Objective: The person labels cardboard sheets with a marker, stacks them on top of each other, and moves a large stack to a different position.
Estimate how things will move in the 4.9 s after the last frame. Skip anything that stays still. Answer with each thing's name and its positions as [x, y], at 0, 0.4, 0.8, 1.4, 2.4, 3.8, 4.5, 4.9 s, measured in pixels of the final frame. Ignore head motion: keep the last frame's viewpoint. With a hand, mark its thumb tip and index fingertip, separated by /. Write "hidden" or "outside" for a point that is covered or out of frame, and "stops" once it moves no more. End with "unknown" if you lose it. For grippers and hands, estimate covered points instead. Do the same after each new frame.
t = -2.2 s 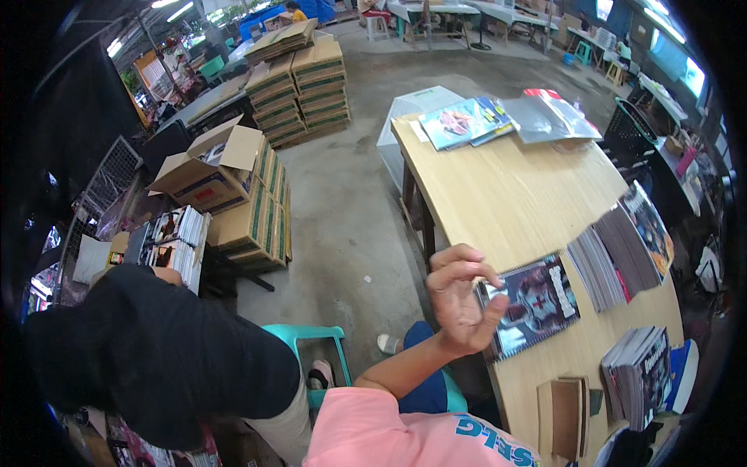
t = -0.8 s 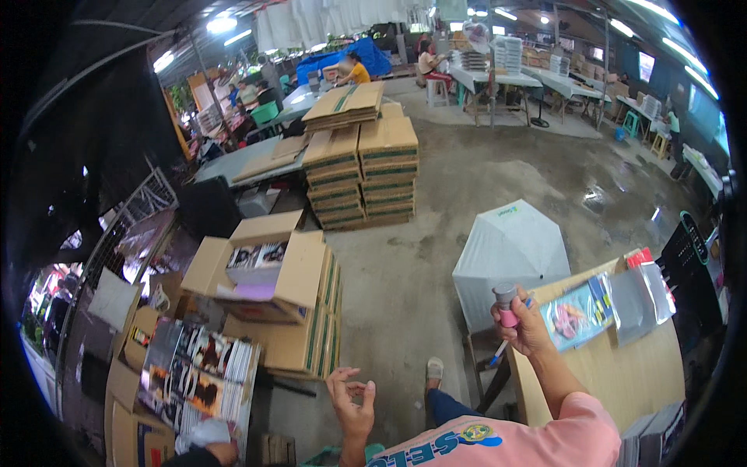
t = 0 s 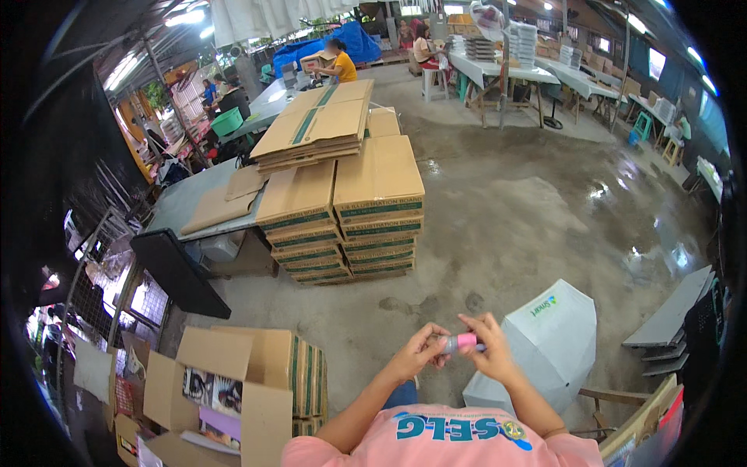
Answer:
pink and grey stamp: [463, 342] [466, 208] [467, 126] [437, 92] [380, 67] [333, 61] [317, 85] [320, 79]
small grey stamp cap: [447, 346] [453, 211] [459, 129] [412, 106] hidden hidden hidden hidden
blue pen: [477, 347] [478, 206] [474, 125] [438, 98] [382, 70] [338, 63] [325, 81] [321, 78]
left hand: [443, 341]/[448, 338] [450, 207]/[457, 212] [459, 128]/[461, 130] [408, 105]/[409, 104] [323, 89]/[315, 99] [364, 92]/[359, 94] [339, 87]/[337, 87] [343, 86]/[339, 87]
right hand: [461, 348]/[463, 321] [465, 205]/[464, 195] [465, 127]/[465, 124] [442, 90]/[438, 90] [382, 65]/[379, 65] [334, 58]/[330, 58] [317, 85]/[315, 85] [321, 78]/[319, 78]

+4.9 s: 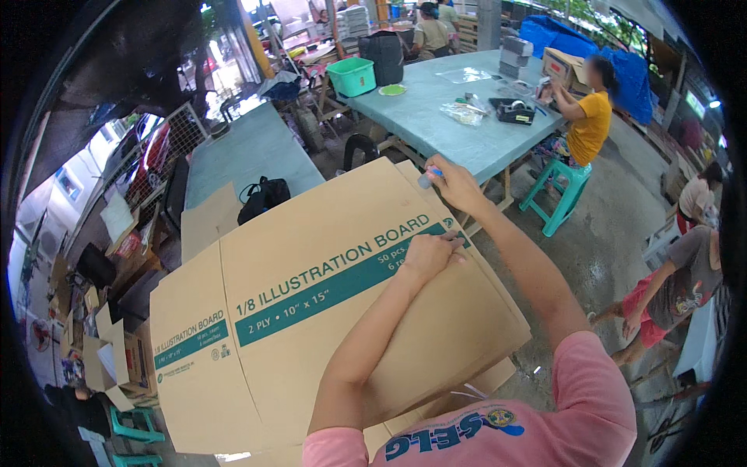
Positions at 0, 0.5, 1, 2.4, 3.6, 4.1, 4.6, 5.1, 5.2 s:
pink and grey stamp: [428, 177] [431, 177] [454, 175] hidden [381, 298] stops
blue pen: [437, 173] [453, 172] [472, 171] [435, 214] [418, 189] [417, 188] [422, 193] stops
left hand: [462, 262]/[460, 243] [476, 266]/[477, 248] [425, 242]/[430, 226] [402, 281]/[392, 266] [408, 265]/[401, 249] stops
right hand: [432, 176]/[433, 168] [434, 186]/[431, 176] [455, 177]/[452, 174] [422, 199]/[413, 221] [398, 193]/[409, 199] [399, 193]/[409, 198] [403, 198]/[413, 204] stops

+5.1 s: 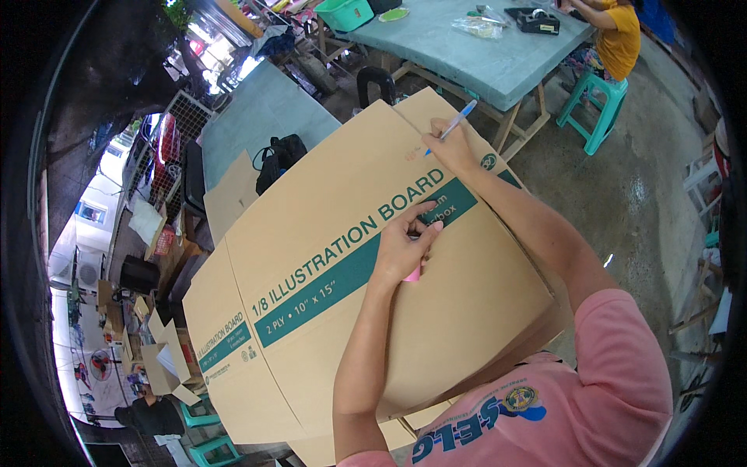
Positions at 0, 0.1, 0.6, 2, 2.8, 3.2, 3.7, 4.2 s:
pink and grey stamp: [413, 272] [413, 272] [413, 273] [319, 449] [357, 451] hidden hidden hidden
blue pen: [451, 127] [447, 127] [451, 126] [515, 159] [379, 306] [300, 456] [453, 237] [615, 154]
pair of flattened cardboard boxes: [354, 276] [354, 276] [354, 276] [338, 322] [298, 348] [244, 440] outside outside
left hand: [442, 227]/[433, 208] [441, 227]/[432, 208] [441, 226]/[432, 208] [278, 439]/[274, 437] [318, 461]/[313, 449] outside outside outside
right hand: [424, 137]/[439, 141] [425, 138]/[440, 142] [429, 135]/[442, 140] [510, 191]/[503, 183] [390, 369]/[364, 356] outside [432, 297]/[390, 307] [591, 168]/[574, 160]

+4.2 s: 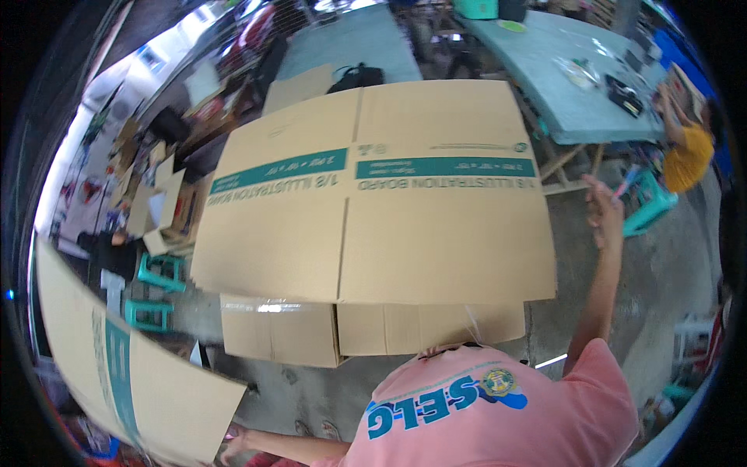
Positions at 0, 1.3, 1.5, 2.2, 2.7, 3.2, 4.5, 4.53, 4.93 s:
pink and grey stamp: hidden [118, 236] [138, 247] [195, 275] [201, 322] hidden hidden hidden hidden
blue pen: [622, 189] hidden hidden [407, 321] [419, 309] [453, 200] [446, 413] [441, 420] [409, 451]
pair of flattened cardboard boxes: [128, 374] [135, 446] [135, 446] hidden hidden hidden hidden hidden hidden
stack of flattened cardboard boxes: [379, 193] [267, 215] [274, 208] [296, 209] [290, 221] [290, 241] [332, 246] [333, 250] [326, 260]
left hand: [219, 457]/[199, 432] [128, 221]/[127, 220] [104, 201]/[105, 205] [195, 251]/[208, 254] [197, 296]/[210, 294] [224, 371]/[247, 374] [201, 287]/[218, 293] [206, 285]/[222, 289] [213, 258]/[232, 257]
right hand: [598, 186]/[589, 178] [549, 280]/[547, 275] [552, 270]/[550, 273] [393, 298]/[418, 295] [406, 288]/[414, 282] [430, 188]/[434, 193] [438, 417]/[421, 397] [435, 424]/[420, 401] [401, 459]/[388, 435]

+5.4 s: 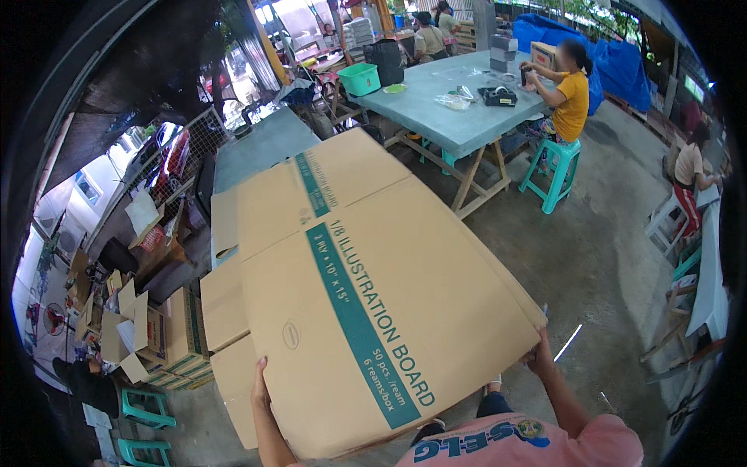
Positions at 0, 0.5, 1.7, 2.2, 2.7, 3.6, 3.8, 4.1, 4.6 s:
pink and grey stamp: hidden [408, 414] [452, 201] [469, 135] [436, 128] [414, 140] [417, 155] [407, 150] [418, 146]
small grey stamp cap: hidden hidden [398, 218] [414, 243] hidden hidden hidden hidden hidden
blue pen: [543, 313] [487, 231] hidden [482, 129] [445, 118] [409, 130] [409, 152] [397, 148] [412, 142]
stack of flattened cardboard boxes: [368, 292] [344, 297] [350, 273] [350, 273] [350, 273] [355, 273] [351, 275] [353, 274] [357, 271]
left hand: [262, 359]/[275, 355] [370, 390]/[379, 378] [391, 209]/[384, 204] [420, 225]/[420, 226] [453, 204]/[448, 192] [456, 209]/[452, 194] [443, 212]/[441, 195] [459, 196]/[452, 186] [451, 200]/[450, 183]
right hand: [538, 325]/[521, 329] [484, 218]/[477, 223] [452, 208]/[452, 193] [479, 123]/[468, 126] [440, 125]/[435, 126] [414, 138]/[415, 133] [417, 151]/[415, 145] [409, 152]/[406, 146] [420, 145]/[417, 140]

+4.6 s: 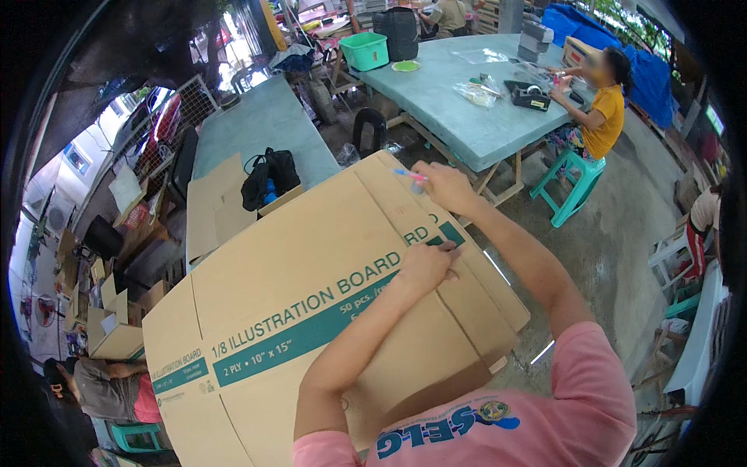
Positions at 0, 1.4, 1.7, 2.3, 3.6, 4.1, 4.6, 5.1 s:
pink and grey stamp: [419, 183] [431, 184] [433, 162] [460, 160] [464, 173] [468, 178] [446, 182] [453, 172]
blue pen: [411, 175] [419, 182] [425, 150] [455, 147] [483, 176] [483, 173] [436, 180] [445, 167]
stack of flattened cardboard boxes: [327, 321] [346, 307] [345, 309] [360, 299] [370, 300] stops
left hand: [454, 279]/[458, 249] [486, 247]/[476, 233] [488, 247]/[482, 226] [495, 243]/[492, 220] [499, 243]/[495, 225] [484, 249]/[482, 233] [476, 246]/[483, 231] [481, 238]/[484, 225]
right hand: [422, 183]/[420, 173] [432, 178]/[428, 172] [437, 160]/[437, 154] [463, 159]/[464, 153] [473, 169]/[467, 170] [472, 175]/[469, 176] [446, 176]/[445, 168] [454, 172]/[454, 165]

